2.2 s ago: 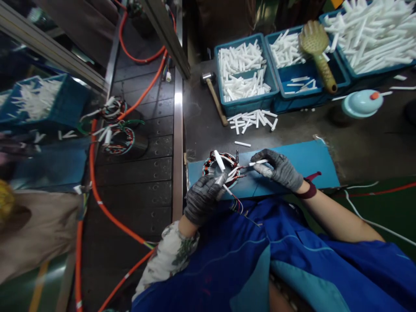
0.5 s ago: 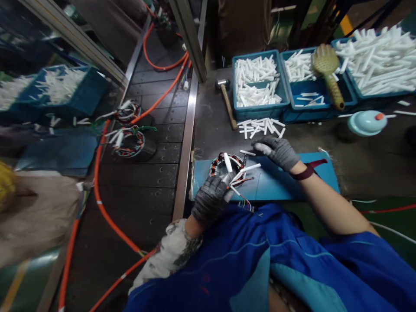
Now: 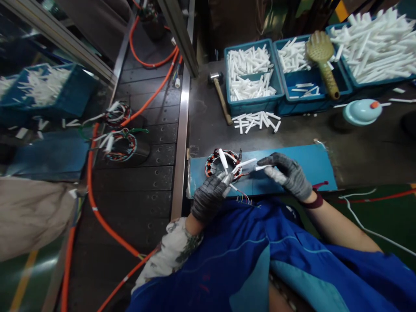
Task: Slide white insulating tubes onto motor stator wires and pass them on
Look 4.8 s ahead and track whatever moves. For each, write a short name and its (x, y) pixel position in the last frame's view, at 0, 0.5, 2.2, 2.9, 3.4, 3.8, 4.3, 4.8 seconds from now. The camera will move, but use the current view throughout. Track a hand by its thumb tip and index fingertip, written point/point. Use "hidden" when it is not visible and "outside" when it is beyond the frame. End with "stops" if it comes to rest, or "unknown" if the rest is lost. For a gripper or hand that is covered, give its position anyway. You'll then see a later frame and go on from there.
motor stator with orange cable: (223, 167) (224, 169) (61, 281) stops
motor stator with orange cable: (125, 146) (125, 146) hidden (173, 169) (224, 168) (222, 167) (226, 177) (230, 174)
white insulating tube: (247, 162) (248, 164) (62, 261) stops
white insulating tube: (262, 167) (238, 182) hidden hidden hidden hidden hidden hidden
right hand: (265, 167)/(259, 163) (240, 181)/(233, 178) (264, 160)/(267, 163) (263, 159)/(266, 163) (257, 168)/(255, 161) (221, 185)/(217, 175) (238, 175)/(228, 160) (234, 174)/(229, 169)

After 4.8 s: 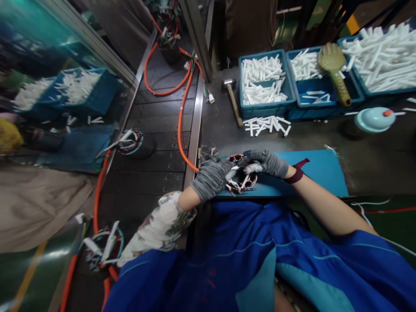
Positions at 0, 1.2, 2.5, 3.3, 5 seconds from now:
white insulating tube: hidden hidden hidden (265, 156) (264, 167)
left hand: (235, 169)/(234, 166) (240, 172)/(233, 169) (254, 189)/(247, 166) (240, 185)/(242, 176) (239, 183)/(241, 172)
right hand: (245, 172)/(239, 167) (251, 165)/(246, 163) (257, 132)/(253, 133) (268, 160)/(260, 156) unknown

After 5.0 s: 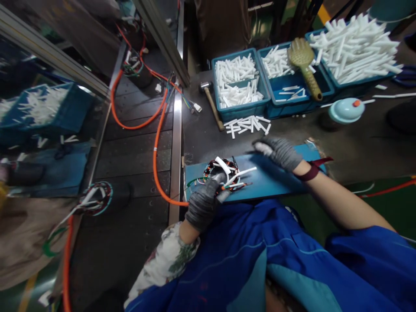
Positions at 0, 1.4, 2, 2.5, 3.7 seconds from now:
white insulating tube: hidden (251, 182) (242, 187) (283, 160) (264, 148)
left hand: (224, 190)/(225, 178) (229, 191)/(233, 184) (230, 189)/(232, 186) (230, 189)/(233, 184) (246, 181)/(246, 179)

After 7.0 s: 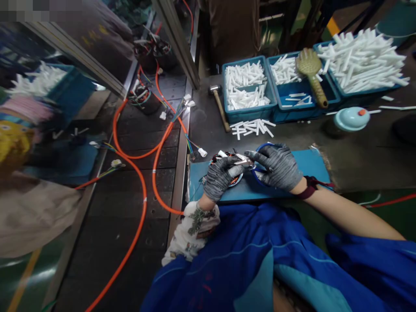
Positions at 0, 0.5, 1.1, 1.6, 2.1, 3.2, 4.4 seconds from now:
blue-handled scissors: (258, 163) (254, 159) (253, 160) (253, 159) (254, 165) (311, 147) (311, 147)
white insulating tube: (275, 144) (275, 144) (275, 144) (275, 144) (275, 144) (261, 161) (259, 160)
left hand: (246, 166)/(242, 161) (243, 166)/(240, 160) (240, 166)/(236, 160) (241, 166)/(237, 161) (242, 165)/(238, 161) (234, 181)/(235, 174) (236, 180)/(239, 174)
right hand: (252, 167)/(244, 154) (248, 165)/(237, 150) (245, 166)/(235, 150) (244, 166)/(234, 150) (249, 161)/(245, 154) (262, 161)/(257, 160) (259, 166)/(254, 161)

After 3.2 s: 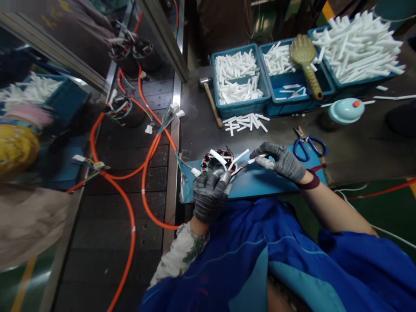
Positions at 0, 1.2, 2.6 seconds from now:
white insulating tube: (255, 159) (253, 158) (241, 172)
right hand: (256, 159)/(251, 157) (253, 164)/(248, 158) (243, 172)/(243, 176)

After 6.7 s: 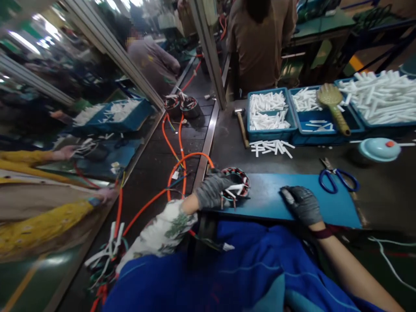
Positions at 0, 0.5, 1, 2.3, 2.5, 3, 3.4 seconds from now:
motor stator with orange cable: hidden (253, 184) (250, 185) (250, 187) (248, 185) (245, 178) (246, 177)
right hand: (282, 191)/(282, 191) (276, 197)/(267, 186) (258, 187)/(254, 180) (269, 185)/(267, 181) (263, 203)/(266, 189) (256, 161)/(254, 155) (270, 161)/(272, 159)

